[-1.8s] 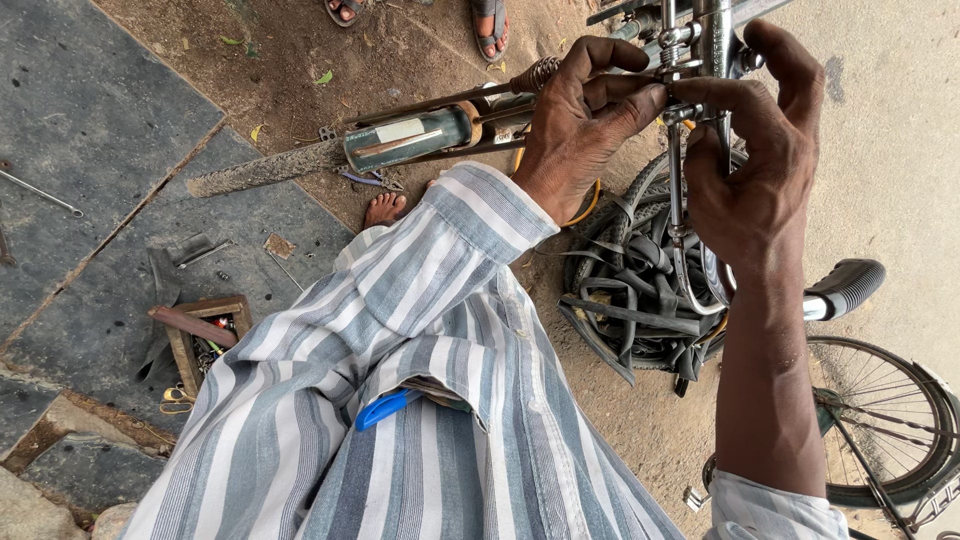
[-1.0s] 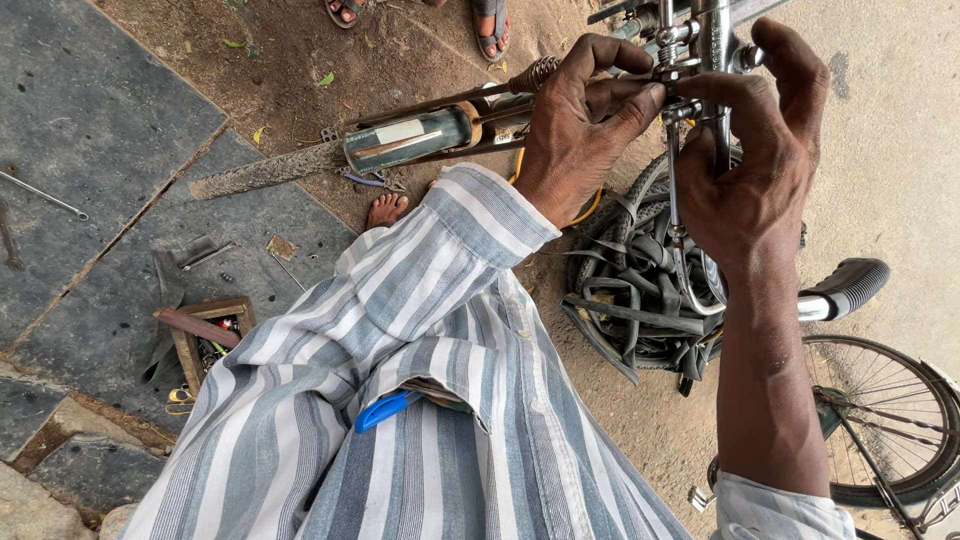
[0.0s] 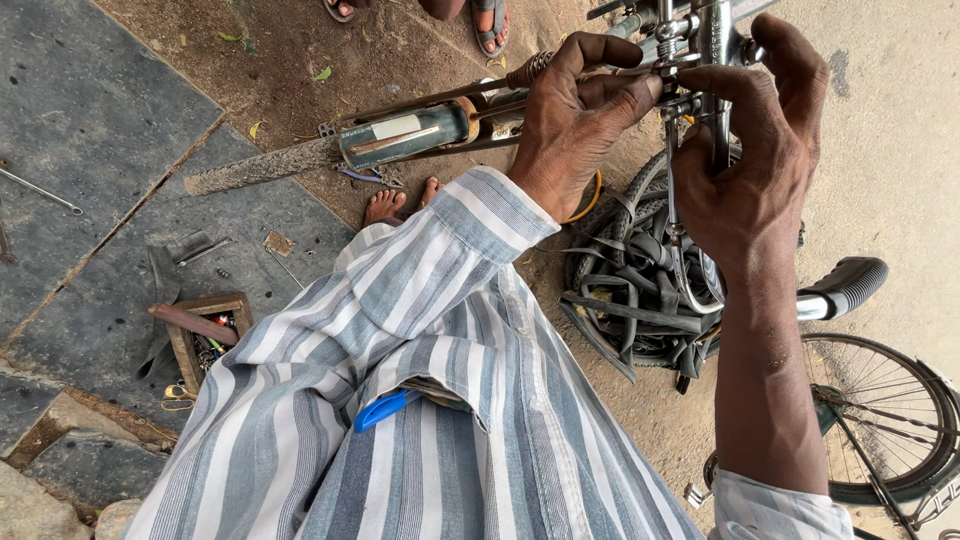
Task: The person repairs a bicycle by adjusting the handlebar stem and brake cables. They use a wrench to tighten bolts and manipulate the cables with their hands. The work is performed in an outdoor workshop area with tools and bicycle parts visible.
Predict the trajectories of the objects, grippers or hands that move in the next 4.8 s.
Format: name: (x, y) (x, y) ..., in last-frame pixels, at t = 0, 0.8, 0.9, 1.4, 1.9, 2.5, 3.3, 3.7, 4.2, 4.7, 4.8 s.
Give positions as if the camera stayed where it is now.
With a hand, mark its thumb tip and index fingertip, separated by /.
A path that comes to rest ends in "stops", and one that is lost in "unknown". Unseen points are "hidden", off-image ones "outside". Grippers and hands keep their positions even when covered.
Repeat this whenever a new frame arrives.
left hand: (652, 93)/(637, 63) (655, 87)/(637, 62) (655, 85)/(635, 59) (657, 90)/(641, 65) (659, 93)/(645, 64) (657, 90)/(635, 51) (660, 94)/(643, 64) (661, 89)/(644, 71) (659, 94)/(640, 66) (666, 100)/(683, 38) (684, 106)/(712, 45)

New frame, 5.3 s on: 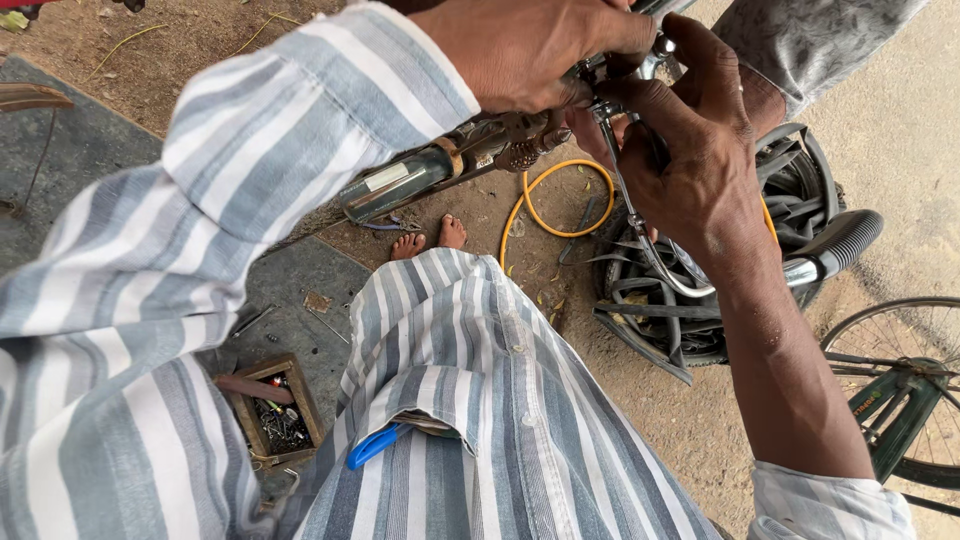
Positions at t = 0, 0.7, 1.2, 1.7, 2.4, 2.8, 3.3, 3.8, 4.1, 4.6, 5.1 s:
left hand: (594, 102)/(633, 44) (591, 130)/(609, 83) (587, 124)/(609, 87) (588, 147)/(610, 123) (593, 104)/(612, 88) (577, 102)/(602, 83) (565, 81)/(597, 75) (568, 89)/(592, 73) (572, 90)/(584, 74) (575, 94)/(597, 80) (577, 91)/(597, 79)
right hand: (591, 125)/(602, 89) (695, 153)/(683, 120) (547, 238)/(547, 203) (529, 162)/(550, 111) (514, 194)/(560, 135) (494, 153)/(561, 108) (486, 150)/(566, 104) (486, 149)/(569, 105) (476, 143)/(571, 100) (480, 145)/(564, 105) (480, 145)/(565, 107)

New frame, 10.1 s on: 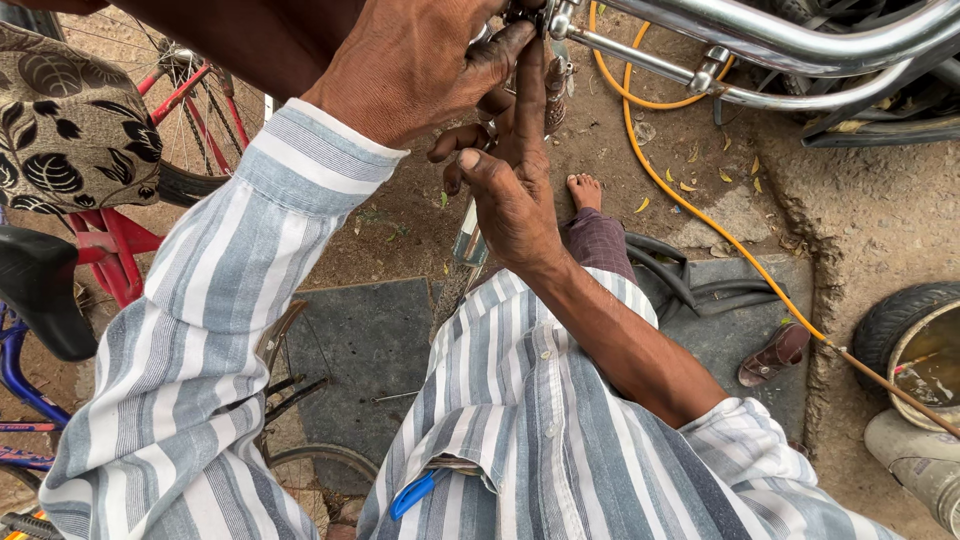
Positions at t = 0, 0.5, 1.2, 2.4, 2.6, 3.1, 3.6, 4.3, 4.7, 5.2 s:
left hand: (512, 38)/(514, 7) (508, 35)/(492, 9) (499, 37)/(480, 1) (527, 28)/outside (525, 27)/outside (521, 30)/outside (521, 23)/outside (493, 38)/outside (507, 20)/outside (510, 12)/outside
right hand: (467, 160)/(532, 52) (462, 151)/(521, 49) (472, 156)/(521, 48) (470, 147)/(525, 38) (470, 146)/(524, 33) (470, 146)/(526, 33) (471, 161)/(523, 37) (462, 158)/(518, 34) (461, 162)/(526, 31) (446, 160)/(517, 35)

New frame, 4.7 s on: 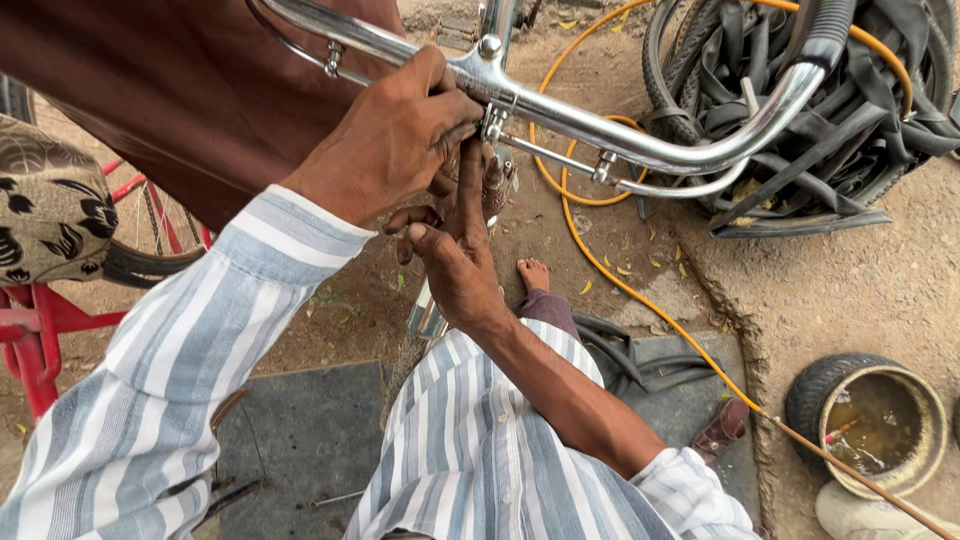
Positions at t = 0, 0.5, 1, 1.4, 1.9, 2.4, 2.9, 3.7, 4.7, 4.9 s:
left hand: (458, 130)/(472, 110) (460, 125)/(466, 107) (464, 129)/(462, 111) (465, 137)/(461, 114) (472, 131)/(466, 109) (462, 130)/(403, 122) (467, 140)/(441, 125) (463, 148)/(466, 143) (462, 140)/(475, 112) (457, 146)/(457, 103)
right hand: (420, 235)/(473, 139) (407, 233)/(466, 141) (414, 234)/(470, 142) (415, 233)/(471, 139) (425, 230)/(476, 139) (437, 231)/(482, 138) (458, 213)/(472, 131) (467, 214)/(469, 144) (483, 158)/(464, 121) (482, 157)/(465, 126)

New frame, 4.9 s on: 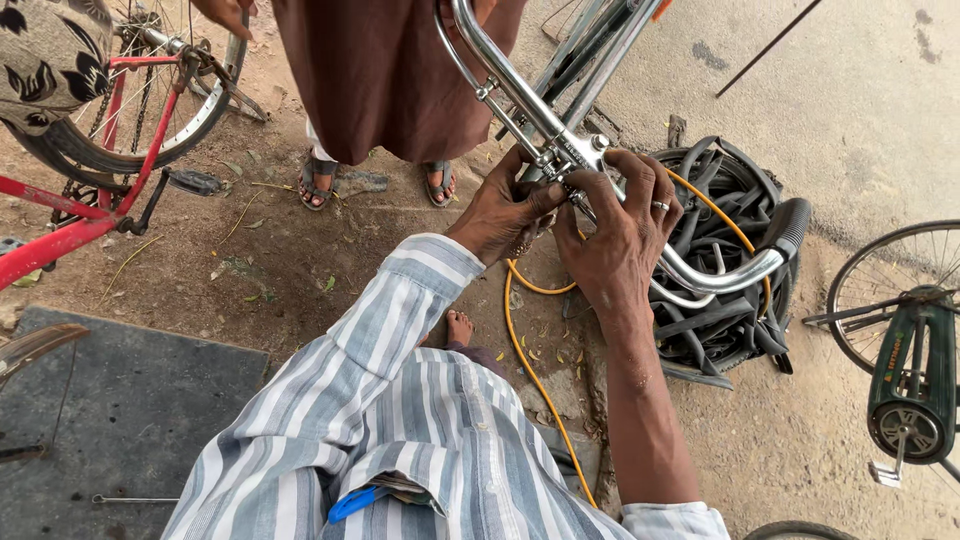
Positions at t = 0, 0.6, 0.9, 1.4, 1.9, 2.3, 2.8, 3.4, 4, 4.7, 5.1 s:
left hand: (557, 195)/(553, 164) (553, 194)/(559, 193) (558, 202)/(559, 193) (551, 201)/(551, 193) (549, 193)/(551, 198) (551, 195)/(554, 195) (556, 214)/(563, 199) (556, 223)/(557, 201) (557, 221)/(556, 200) stops

